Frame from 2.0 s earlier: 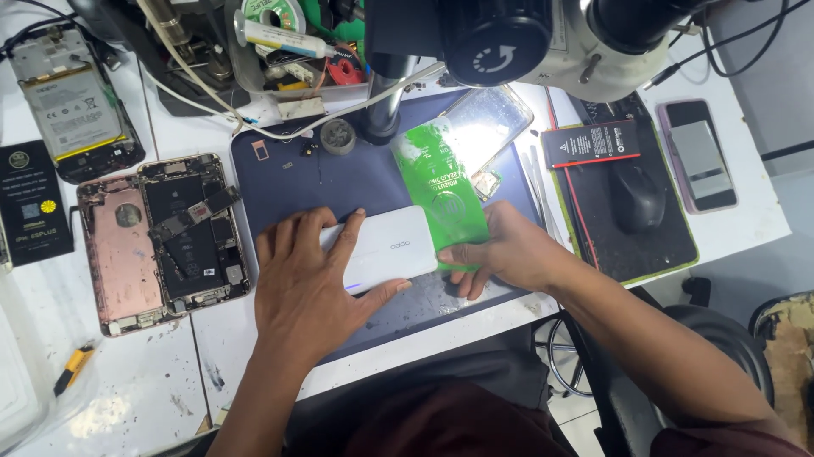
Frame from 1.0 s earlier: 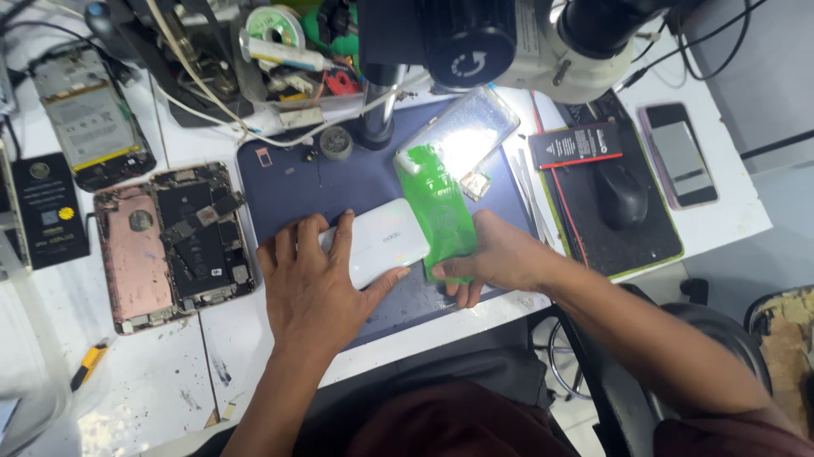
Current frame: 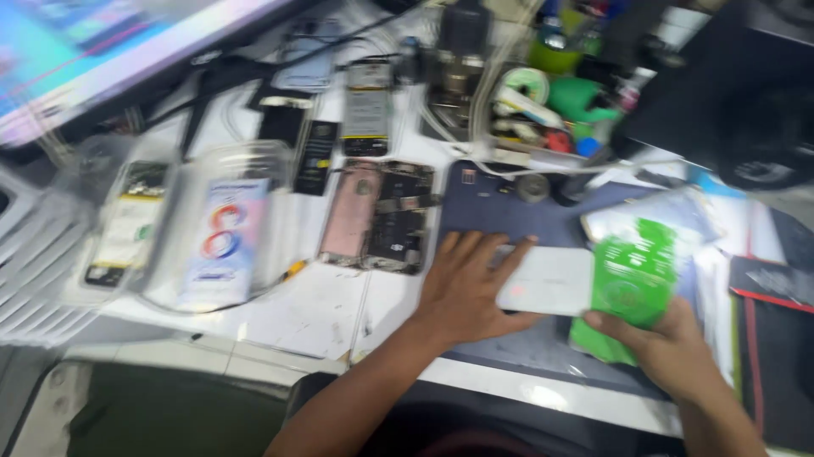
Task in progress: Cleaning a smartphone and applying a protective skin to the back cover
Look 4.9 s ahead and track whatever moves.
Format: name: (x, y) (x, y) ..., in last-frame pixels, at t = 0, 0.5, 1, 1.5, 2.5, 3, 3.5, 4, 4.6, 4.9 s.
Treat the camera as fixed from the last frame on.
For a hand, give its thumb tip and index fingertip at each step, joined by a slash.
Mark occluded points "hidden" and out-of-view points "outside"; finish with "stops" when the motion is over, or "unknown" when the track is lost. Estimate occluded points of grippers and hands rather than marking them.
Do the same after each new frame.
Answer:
white Oppo smartphone: (524, 278) (522, 274) (524, 270) (528, 268) (527, 256) (527, 247) (527, 252) (531, 252) (543, 254) (541, 255)
green protective film sheet: (630, 286) (610, 279) (617, 288) (610, 296) (620, 266) (621, 266) (609, 288) (603, 294) (602, 301) (594, 302)
left hand: (546, 313)/(531, 238) (544, 311)/(536, 241) (547, 305)/(530, 236) (551, 303)/(528, 229) (526, 291)/(543, 195) (525, 272)/(522, 208) (528, 268)/(523, 217) (529, 267)/(524, 215) (534, 266)/(530, 213) (535, 271)/(531, 217)
right hand: (589, 319)/(592, 293) (580, 304)/(583, 300) (574, 312)/(576, 298) (576, 327)/(576, 298) (595, 270)/(591, 260) (597, 266)/(592, 255) (581, 282)/(586, 266) (589, 275)/(585, 264) (587, 277)/(585, 270) (581, 278)/(581, 264)

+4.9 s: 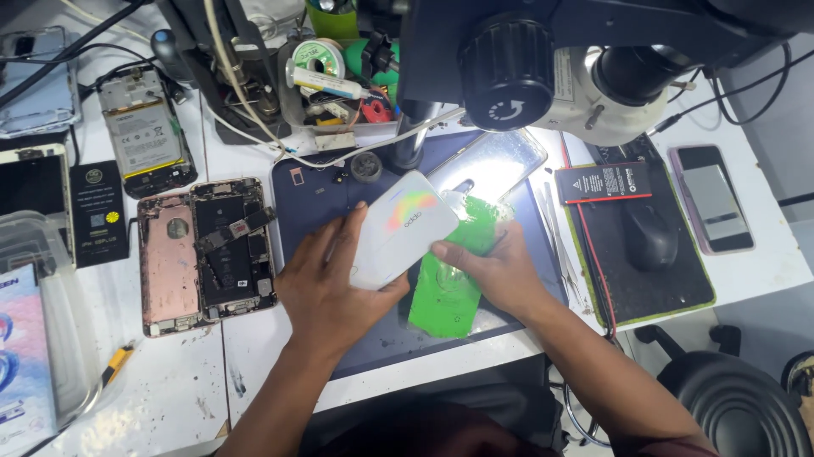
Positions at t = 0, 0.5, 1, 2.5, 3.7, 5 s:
white Oppo smartphone: (389, 241) (386, 230) (391, 238) (396, 237) (400, 224) (406, 229)
green protective film sheet: (455, 267) (443, 284) (465, 255) (445, 301) (460, 237) (465, 255)
left hand: (392, 257)/(361, 208) (400, 250)/(352, 202) (411, 264)/(360, 209) (403, 265)/(362, 207) (400, 282)/(360, 193) (404, 284)/(367, 197)
right hand: (435, 248)/(434, 233) (425, 266)/(421, 245) (436, 229)/(443, 237) (407, 275)/(417, 275) (424, 247)/(431, 258) (417, 265)/(422, 256)

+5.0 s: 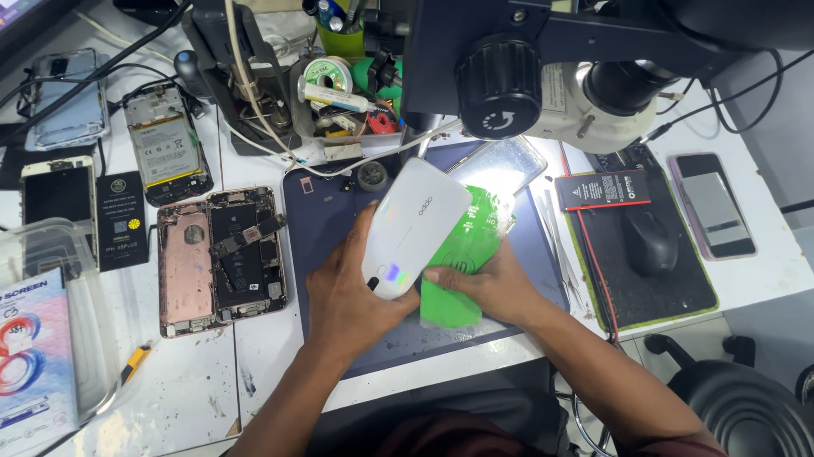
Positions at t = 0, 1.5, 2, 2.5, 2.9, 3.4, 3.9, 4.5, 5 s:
white Oppo smartphone: (410, 232) (414, 303) (368, 278) (378, 290) stops
green protective film sheet: (466, 256) (523, 286) (473, 317) (454, 304) (443, 268) (461, 242) (479, 242) (485, 229) (483, 223)
left hand: (407, 286)/(373, 202) (371, 354)/(397, 239) (269, 227)/(344, 191) (335, 226)/(371, 204) (325, 227)/(366, 202) (329, 228)/(374, 208) (319, 226)/(359, 202) stops
right hand: (419, 266)/(424, 258) (479, 270)/(460, 251) (436, 276)/(438, 291) (414, 296)/(424, 283) (419, 294)/(422, 279) (427, 288)/(427, 269) (436, 280)/(439, 273) (434, 267)/(435, 265) (432, 286)/(434, 275)

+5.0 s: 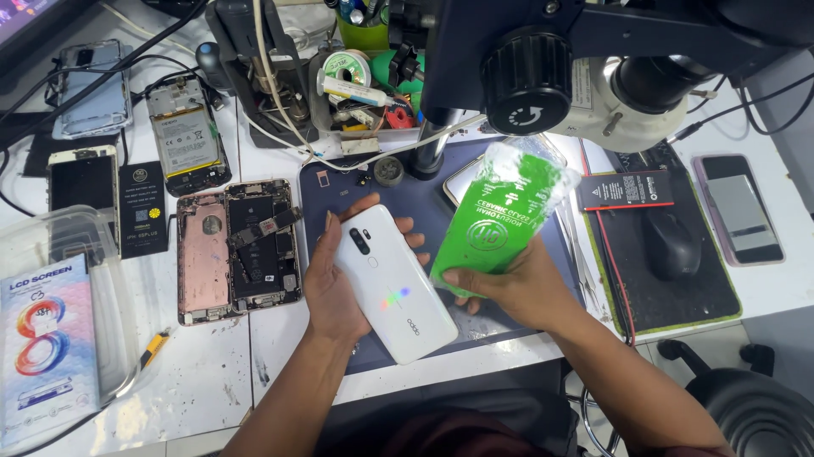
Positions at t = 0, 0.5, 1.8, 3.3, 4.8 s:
white Oppo smartphone: (394, 283) (396, 285) (383, 273) (447, 282) (404, 282)
green protective film sheet: (500, 221) (500, 223) (487, 226) (517, 174) (521, 215)
left hand: (335, 222)/(378, 199) (335, 221)/(379, 200) (313, 217)/(355, 190) (435, 289)/(439, 245) (367, 226)/(431, 237)
right hand: (446, 284)/(448, 272) (439, 274)/(442, 267) (446, 290)/(448, 281) (486, 217)/(490, 209) (446, 254)/(453, 272)

